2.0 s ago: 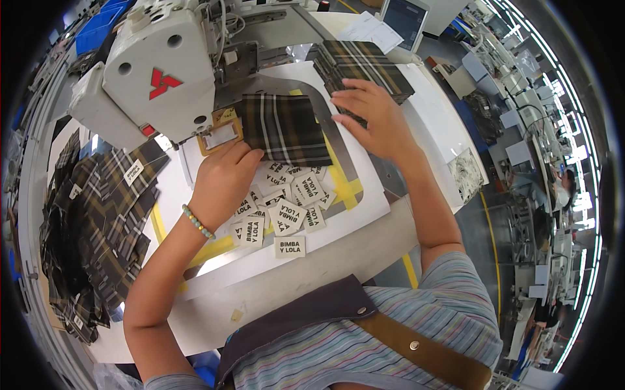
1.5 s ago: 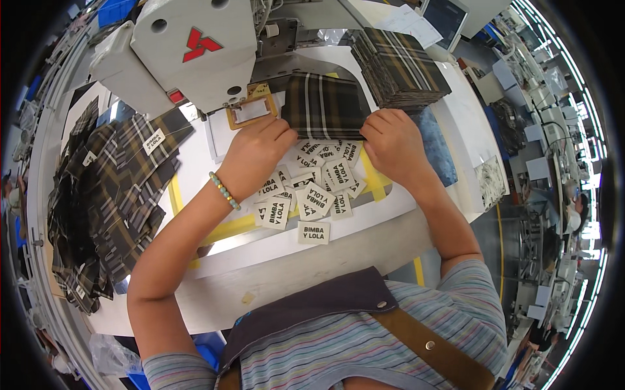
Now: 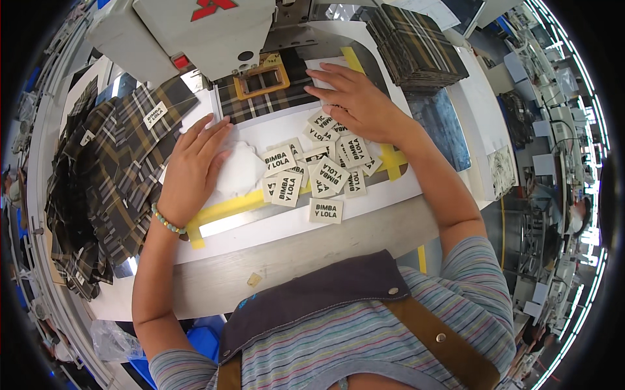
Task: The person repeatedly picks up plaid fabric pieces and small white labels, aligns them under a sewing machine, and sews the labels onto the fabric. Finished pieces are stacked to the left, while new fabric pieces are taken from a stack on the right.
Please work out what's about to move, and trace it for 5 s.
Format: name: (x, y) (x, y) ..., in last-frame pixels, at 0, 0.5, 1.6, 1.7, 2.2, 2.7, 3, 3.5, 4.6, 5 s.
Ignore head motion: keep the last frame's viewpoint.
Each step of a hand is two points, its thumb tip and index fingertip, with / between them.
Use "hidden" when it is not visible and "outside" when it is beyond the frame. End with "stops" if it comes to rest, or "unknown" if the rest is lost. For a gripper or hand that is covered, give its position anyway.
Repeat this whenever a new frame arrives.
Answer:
white BIMBA Y LOLA label: hidden hidden hidden hidden hidden (329, 102) (330, 93) (280, 109) (261, 86) (263, 85)
left hand: (217, 153)/(228, 124) (225, 153)/(229, 121) (212, 154)/(224, 124) (212, 153)/(223, 124) (229, 147)/(237, 125) (273, 157)/(285, 144) (279, 160)/(291, 151) (286, 130)/(286, 116) (244, 117)/(244, 103) (254, 123)/(254, 91)
right hand: (326, 108)/(311, 92) (332, 103)/(311, 94) (338, 100)/(322, 89) (347, 90)/(336, 78) (344, 94)/(345, 90) (328, 113)/(326, 105) (338, 104)/(331, 94) (290, 113)/(291, 112) (268, 77)/(270, 72) (275, 74)/(272, 69)

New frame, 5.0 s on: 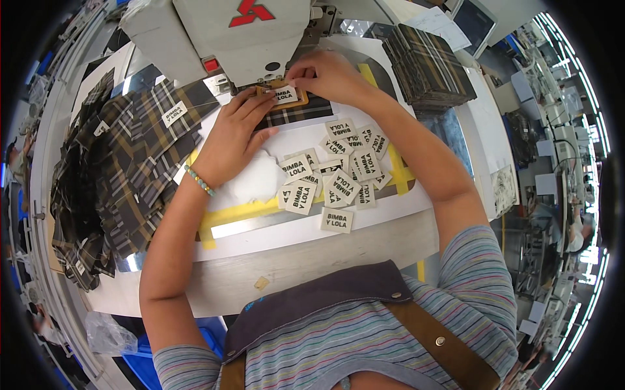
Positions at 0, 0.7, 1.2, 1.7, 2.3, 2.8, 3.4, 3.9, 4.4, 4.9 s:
dark plaid fabric piece: (286, 102) (280, 100) (278, 101) (275, 103) (271, 91) (284, 88) (263, 101) (264, 102) (264, 100) (259, 90)
white BIMBA Y LOLA label: (283, 95) (279, 96) (278, 96) (277, 97) (276, 85) (282, 84) (260, 97) (261, 97) (262, 96) (257, 87)
left hand: (272, 131)/(274, 100) (267, 129)/(271, 103) (244, 128)/(248, 105) (244, 130)/(248, 106) (237, 125)/(245, 100) (226, 127)/(237, 102) (245, 125)/(253, 106) (249, 124)/(263, 103) (250, 122)/(263, 101) (242, 113)/(251, 93)
right hand: (294, 86)/(292, 80) (309, 105)/(289, 99) (308, 106)/(281, 103) (306, 107)/(279, 104) (300, 92)/(275, 94) (350, 81)/(335, 72) (359, 76)/(345, 69) (356, 81)/(342, 75) (355, 81)/(341, 75) (351, 85)/(338, 78)

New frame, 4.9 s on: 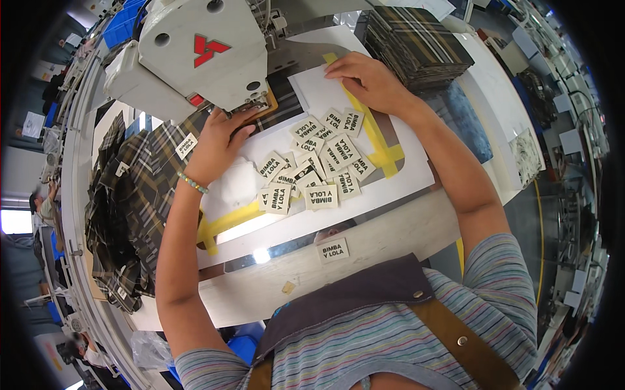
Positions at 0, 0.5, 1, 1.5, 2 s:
dark plaid fabric piece: (258, 106) (257, 110) (276, 108) (256, 127) (201, 141)
white BIMBA Y LOLA label: (255, 103) (255, 107) (275, 105) (255, 129) (199, 135)
left hand: (247, 131)/(251, 111) (230, 146)/(226, 124) (250, 135)/(243, 121) (218, 145)/(214, 141) (159, 172)/(164, 153)
right hand: (344, 81)/(330, 77) (306, 112)/(296, 98) (323, 116)/(319, 101) (323, 132)/(319, 127) (363, 190)/(360, 183)

